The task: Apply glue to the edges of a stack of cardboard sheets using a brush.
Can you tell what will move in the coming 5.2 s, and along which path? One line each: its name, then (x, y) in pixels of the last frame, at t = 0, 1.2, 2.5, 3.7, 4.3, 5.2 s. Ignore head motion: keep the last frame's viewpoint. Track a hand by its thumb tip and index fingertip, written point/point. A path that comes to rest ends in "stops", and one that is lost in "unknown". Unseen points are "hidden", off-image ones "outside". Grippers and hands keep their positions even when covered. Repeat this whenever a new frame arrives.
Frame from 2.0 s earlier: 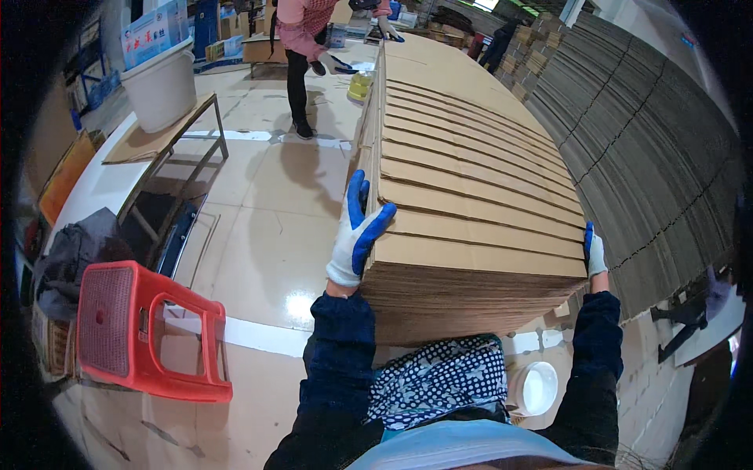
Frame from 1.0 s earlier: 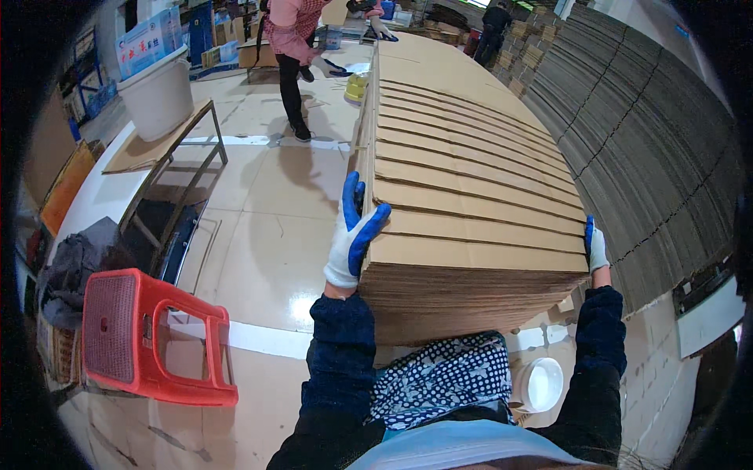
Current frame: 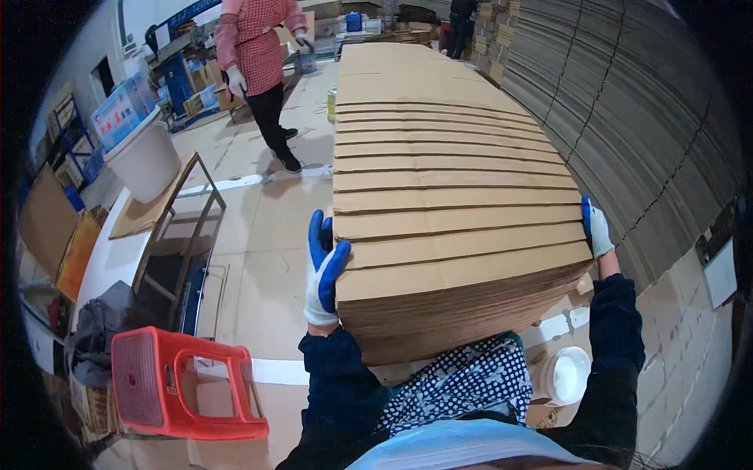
staggered bunch of brown cardboard sheets: (441, 170) (465, 168) (515, 172) (482, 187) (464, 177) (497, 189)
left hand: (345, 246)/(322, 215) (333, 235)/(329, 213) (330, 255)/(330, 256) (328, 251)/(320, 248) (335, 208)/(337, 215) (341, 271)/(343, 275)
right hand: (585, 199)/(582, 211) (572, 206)/(572, 195) (602, 215)/(599, 233) (588, 211)/(584, 221) (566, 194)/(569, 207) (587, 229)/(590, 241)

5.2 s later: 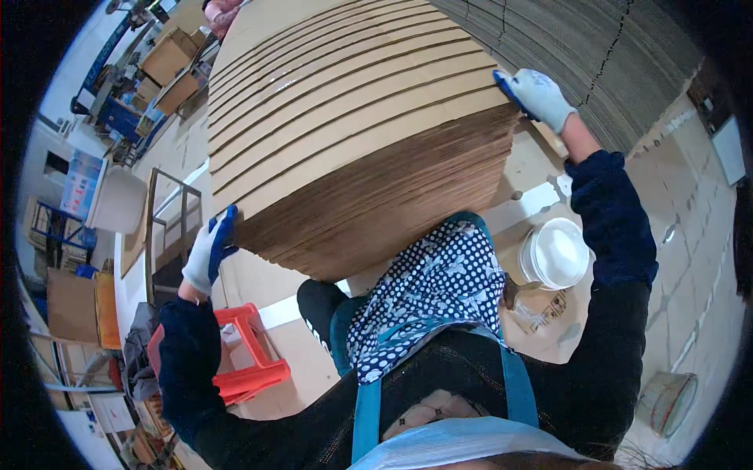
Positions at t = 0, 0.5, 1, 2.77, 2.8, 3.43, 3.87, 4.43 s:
left hand: (223, 214)/(236, 215) (215, 218)/(216, 214) (220, 201)/(221, 204) (225, 201)/(229, 205) (225, 200)/(229, 205) (222, 167)/(229, 165) (224, 172)/(230, 175) (202, 127)/(209, 127)
right hand: (503, 74)/(520, 89) (517, 52)/(505, 65) (492, 62)/(499, 75) (495, 63)/(503, 78) (496, 64)/(504, 78) (471, 55)/(480, 58) (475, 53)/(486, 63) (509, 279)/(509, 277)

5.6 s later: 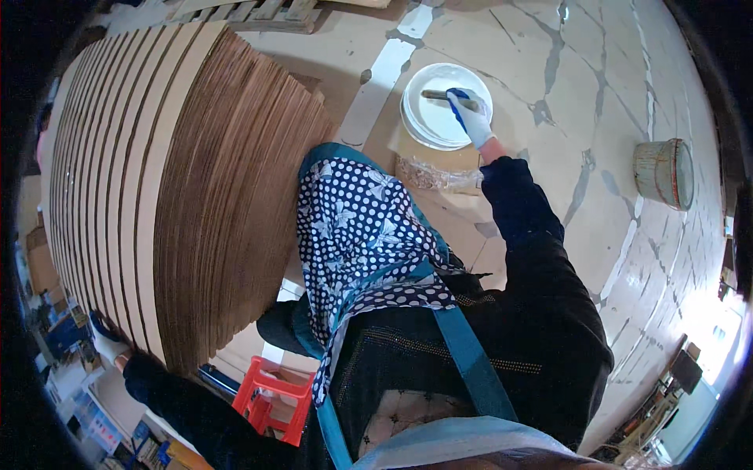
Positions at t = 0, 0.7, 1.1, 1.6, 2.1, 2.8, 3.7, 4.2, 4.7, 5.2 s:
wide wooden glue brush: (449, 98) (448, 101) (476, 100) (459, 117) (265, 91) (89, 321) (93, 322) (73, 284) (58, 259) (49, 265)
left hand: (97, 315)/(94, 311) (92, 318)/(90, 312) (95, 310)/(92, 305) (89, 318)/(93, 306) (82, 287)/(90, 290) (82, 287)/(89, 297) (88, 288)/(87, 297) (88, 287)/(81, 289) stops
right hand: (450, 98)/(450, 98) (454, 93)/(451, 94) (503, 100)/(490, 100) (456, 121)/(450, 110) (414, 41)/(397, 21) (74, 284)/(80, 241) (77, 278)/(81, 240) (67, 259)/(69, 232) (54, 257)/(53, 227) (48, 266)/(47, 238)

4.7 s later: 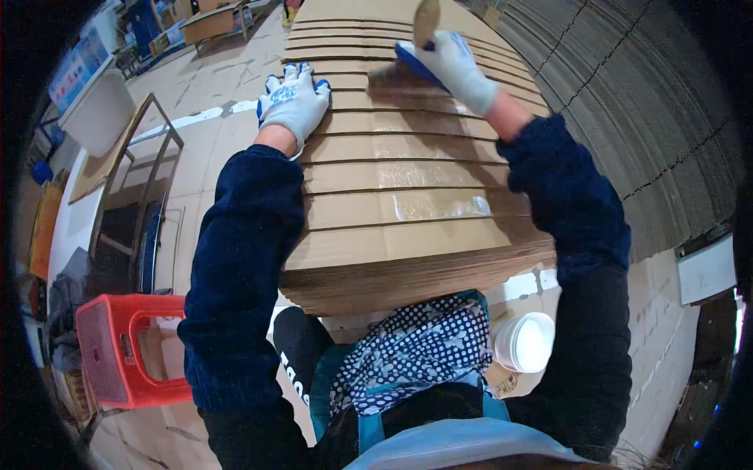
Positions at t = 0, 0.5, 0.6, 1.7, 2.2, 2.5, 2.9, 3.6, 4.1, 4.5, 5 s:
wide wooden glue brush: (414, 63) (420, 52) (410, 73) (493, 49) (552, 154) (523, 140) (494, 46) (484, 54) (466, 111) (414, 43) (441, 95)
right hand: (402, 49)/(421, 51) (406, 42)/(429, 46) (403, 62)/(425, 64) (494, 37)/(499, 41) (563, 140)/(546, 132) (532, 134)/(516, 119) (498, 36)/(496, 36) (486, 38)/(486, 42) (458, 84)/(449, 81) (406, 26)/(410, 30) (422, 88)/(432, 86)

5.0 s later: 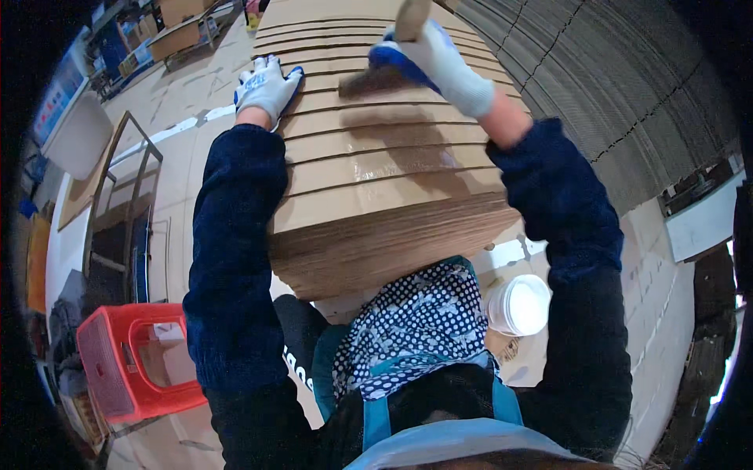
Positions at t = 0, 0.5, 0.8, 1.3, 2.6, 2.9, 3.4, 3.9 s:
wide wooden glue brush: (392, 68) (402, 92) (356, 38) (430, 43) (532, 176) (508, 147) (442, 15) (515, 149)
right hand: (373, 64)/(383, 62) (386, 77)/(395, 75) (344, 28)/(356, 26) (431, 37)/(424, 42) (547, 177)/(535, 161) (527, 144)/(516, 129) (442, 5)/(447, 6) (521, 146)/(510, 142)

